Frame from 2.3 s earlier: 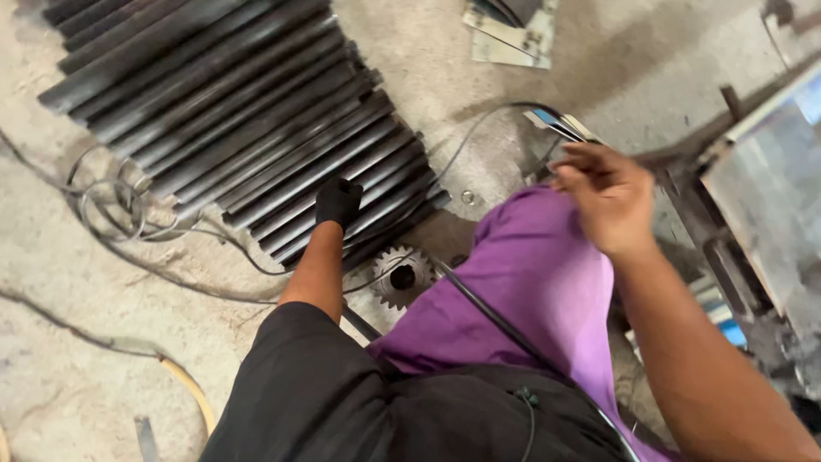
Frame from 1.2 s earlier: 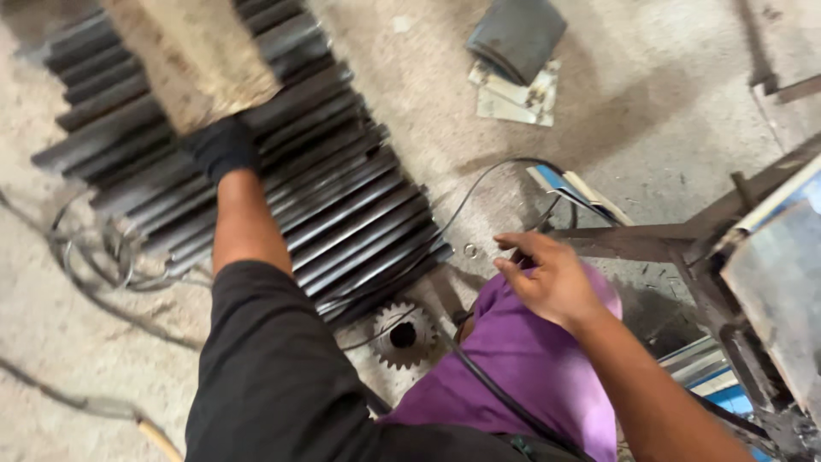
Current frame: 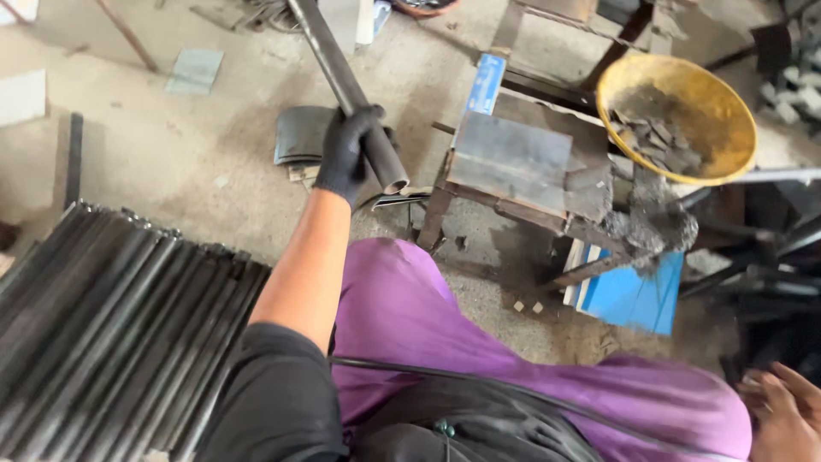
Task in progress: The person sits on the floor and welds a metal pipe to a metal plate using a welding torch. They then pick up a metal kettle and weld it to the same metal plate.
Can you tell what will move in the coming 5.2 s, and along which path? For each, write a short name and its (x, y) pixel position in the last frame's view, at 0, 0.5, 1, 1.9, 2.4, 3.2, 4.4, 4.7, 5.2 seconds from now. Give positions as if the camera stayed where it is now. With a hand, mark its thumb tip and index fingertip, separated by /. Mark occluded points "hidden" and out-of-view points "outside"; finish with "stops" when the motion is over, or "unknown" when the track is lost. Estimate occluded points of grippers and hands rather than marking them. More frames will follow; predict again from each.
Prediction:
dark metal pipe: (341, 80) (392, 64) (399, 46) (388, 95) (408, 118) (455, 159) (469, 173) stops
welding electrode holder: hidden hidden hidden (744, 245) (703, 238) (682, 247) (685, 256) (679, 255) (661, 253)
left hand: (366, 107)/(366, 106) (431, 106)/(413, 93) (450, 97)/(420, 76) (447, 117)/(420, 96) (475, 156)/(436, 128) (482, 169)/(438, 138) (476, 170)/(426, 139) (480, 168)/(440, 140) (480, 174)/(441, 143)
right hand: (769, 371)/(773, 362) outside/(694, 458) (692, 454)/(701, 443) (747, 251)/(747, 230) (652, 256)/(716, 226) (645, 260)/(682, 252) (647, 267)/(688, 253) (636, 268)/(681, 252) (620, 276)/(666, 254)

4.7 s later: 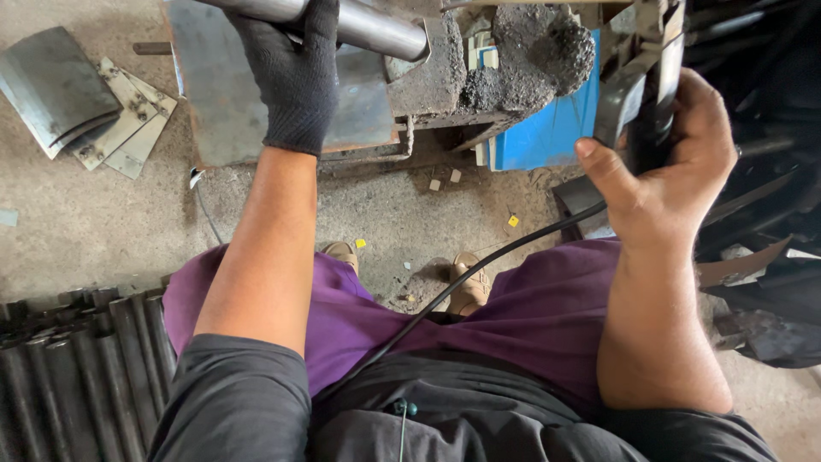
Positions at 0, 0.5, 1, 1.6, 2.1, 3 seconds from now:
welding electrode holder: (645, 92) (618, 97) (596, 100) (597, 96) (589, 101) (591, 91)
right hand: (580, 137)/(649, 78) (557, 154)/(626, 91) (536, 159)/(602, 96) (540, 161)/(609, 92) (532, 165)/(600, 93) (532, 154)/(597, 81)

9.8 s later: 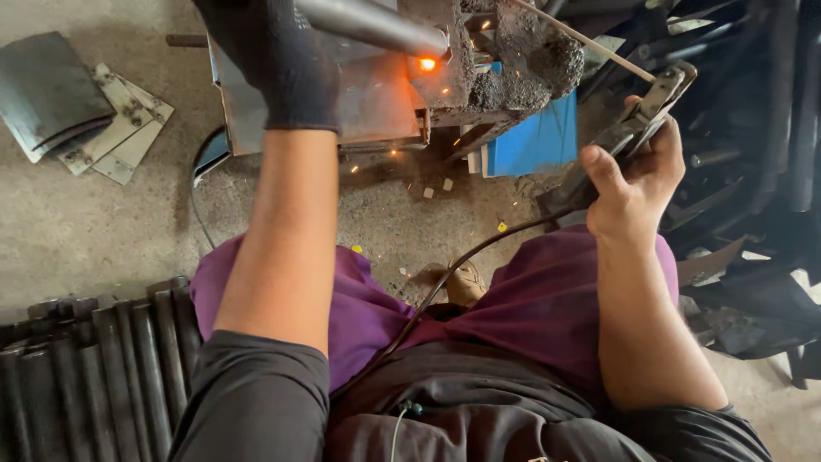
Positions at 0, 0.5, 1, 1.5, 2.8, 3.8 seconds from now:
dark metal pipe: (362, 19) (363, 3) (310, 8) outside outside outside
flat gray metal plate: (349, 83) (193, 26) (402, 3) (418, 8) outside outside
welding electrode holder: (631, 130) (564, 144) (519, 154) (504, 154) (477, 182) (461, 203)
left hand: outside (411, 5)/outside outside outside outside outside
right hand: (579, 151)/(621, 113) (522, 174)/(574, 120) (483, 189)/(539, 127) (465, 185)/(520, 123) (451, 207)/(492, 150) (446, 213)/(469, 177)

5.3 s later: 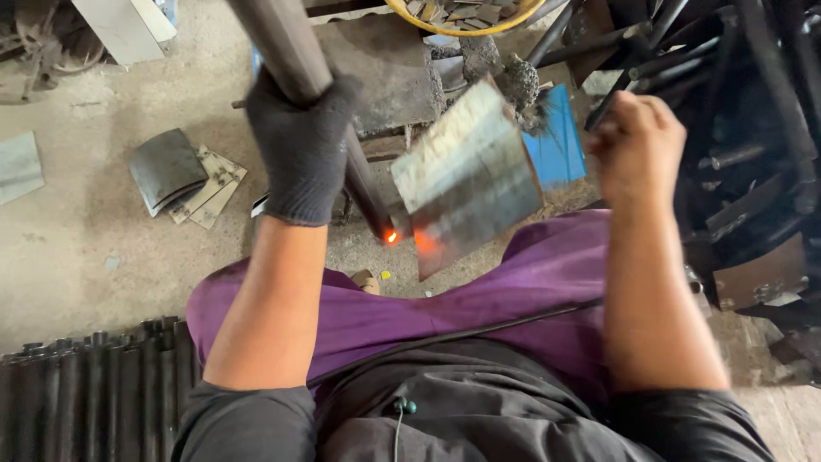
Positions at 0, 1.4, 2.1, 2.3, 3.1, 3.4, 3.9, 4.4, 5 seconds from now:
dark metal pipe: (314, 103) (435, 258) (429, 236) (431, 233) (432, 224) (430, 213) stops
flat gray metal plate: (467, 177) (416, 218) (418, 228) (422, 227) (422, 211) (420, 207) (418, 202) (423, 205) (424, 213)
left hand: (350, 81)/(332, 69) (429, 255)/(441, 245) (454, 289)/(428, 276) (452, 290)/(433, 279) (462, 278)/(444, 277) (460, 255)/(447, 253) (438, 218)/(438, 222) (465, 272)/(470, 229) (453, 301)/(471, 263)
right hand: (624, 101)/(618, 110) (496, 152)/(502, 136) (544, 160)/(547, 151) (549, 165)/(551, 157) (523, 179)/(527, 171) (516, 185)/(521, 176) (519, 191)/(523, 184) (520, 197)/(524, 188) (535, 204)/(539, 196)

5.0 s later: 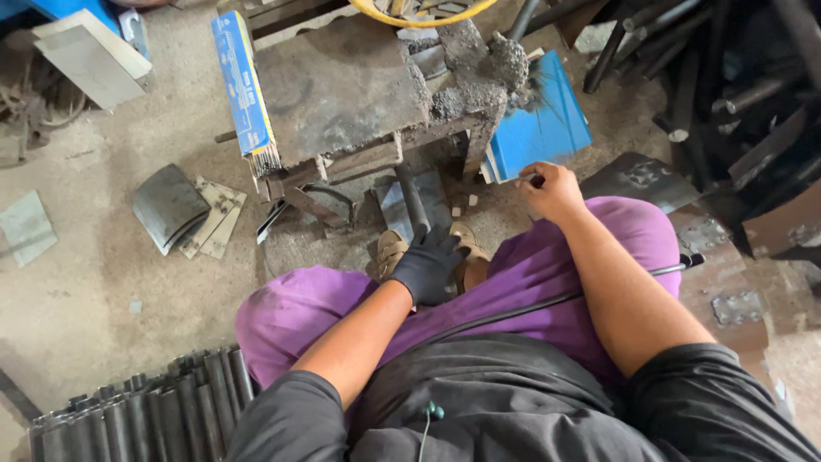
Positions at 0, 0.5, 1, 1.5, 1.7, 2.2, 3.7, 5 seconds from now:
left hand: (450, 293)/(462, 251) (453, 282)/(470, 230) (452, 281)/(476, 238) (414, 224)/(372, 173) (351, 215)/(307, 197) (360, 226)/(318, 203) (359, 221)/(316, 201) (434, 238)/(440, 230)
right hand: (519, 183)/(523, 174) (514, 184)/(519, 174) (509, 184)/(513, 173) (509, 183)/(512, 173) (503, 184)/(507, 173) (501, 182)/(504, 171) (514, 185)/(517, 176) (746, 238)/(729, 237)

